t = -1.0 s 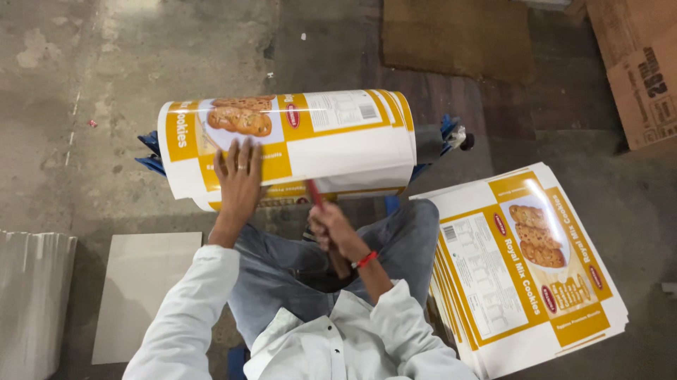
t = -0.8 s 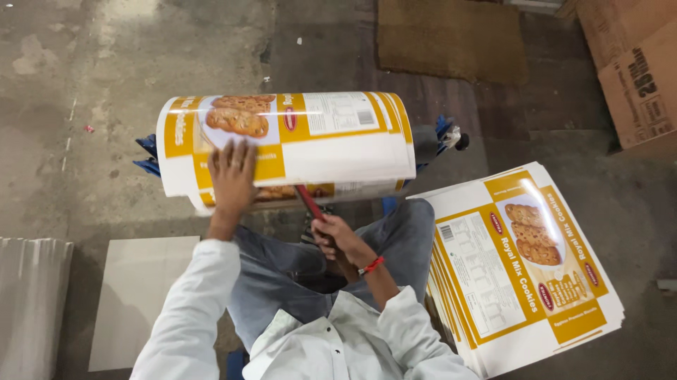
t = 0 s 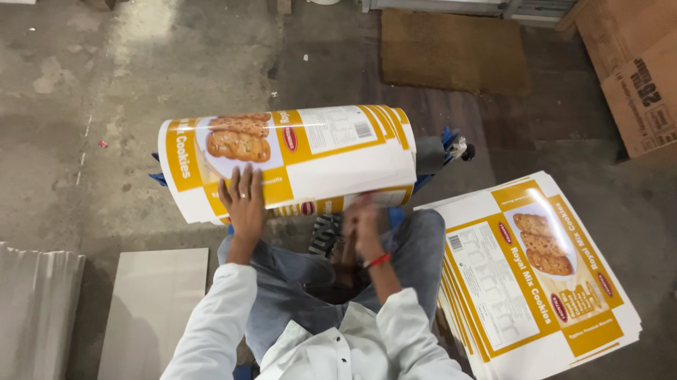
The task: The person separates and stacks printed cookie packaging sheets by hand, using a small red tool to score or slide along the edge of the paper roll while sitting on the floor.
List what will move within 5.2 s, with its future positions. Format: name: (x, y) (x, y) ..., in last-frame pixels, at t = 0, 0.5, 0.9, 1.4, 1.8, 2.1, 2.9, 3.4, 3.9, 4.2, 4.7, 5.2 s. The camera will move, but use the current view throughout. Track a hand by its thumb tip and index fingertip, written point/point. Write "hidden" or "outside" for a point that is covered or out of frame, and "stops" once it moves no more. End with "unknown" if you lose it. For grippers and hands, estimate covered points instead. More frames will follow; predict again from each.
red-bladed knife with wooden handle: (353, 232) (368, 191) (399, 178) (327, 232) (406, 182) (380, 227) (326, 225) (320, 206) (325, 225) (304, 234) (318, 203) (384, 215)
curled bunch of printed cookie packaging sheets: (288, 160) (277, 132) (279, 150) (281, 152) (277, 146) (275, 155) (289, 148) (291, 152) (301, 161) (297, 157) (295, 138) (273, 138)
left hand: (257, 184)/(255, 164) (245, 137)/(238, 115) (248, 163)/(237, 135) (243, 179)/(234, 153) (253, 161)/(238, 131) (248, 185)/(240, 167) (254, 188)/(250, 156) (254, 173)/(236, 146) (254, 167)/(241, 145) (260, 186)/(247, 158) (255, 147)/(237, 124) (255, 136)/(240, 111)
right hand: (356, 197)/(353, 205) (365, 193)/(363, 197) (393, 173)/(388, 178) (320, 219)/(319, 227) (404, 176)/(399, 180) (377, 222)/(371, 226) (321, 217)/(323, 227) (318, 194)/(318, 208) (320, 205)/(318, 220) (299, 214)/(298, 225) (321, 205)/(322, 220) (386, 211)/(379, 224)

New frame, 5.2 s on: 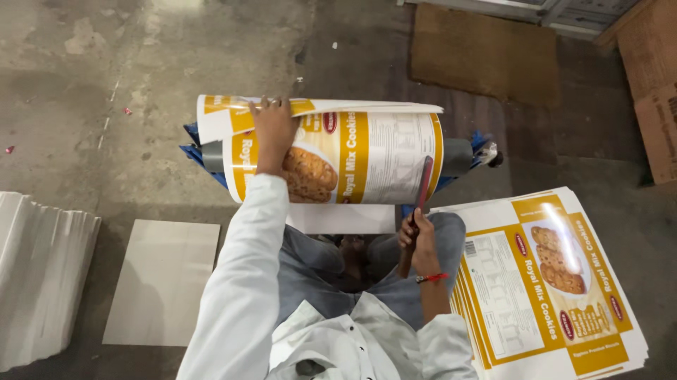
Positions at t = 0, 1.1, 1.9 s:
red-bladed knife with wooden handle: (418, 211) (372, 213) (440, 178)
curled bunch of printed cookie packaging sheets: (315, 121) (333, 133) (316, 128)
left hand: (299, 118)/(287, 91) (301, 163)/(294, 134) (294, 150)/(285, 120)
right hand: (421, 207)/(412, 220) (365, 198)/(366, 216) (441, 171)/(431, 180)

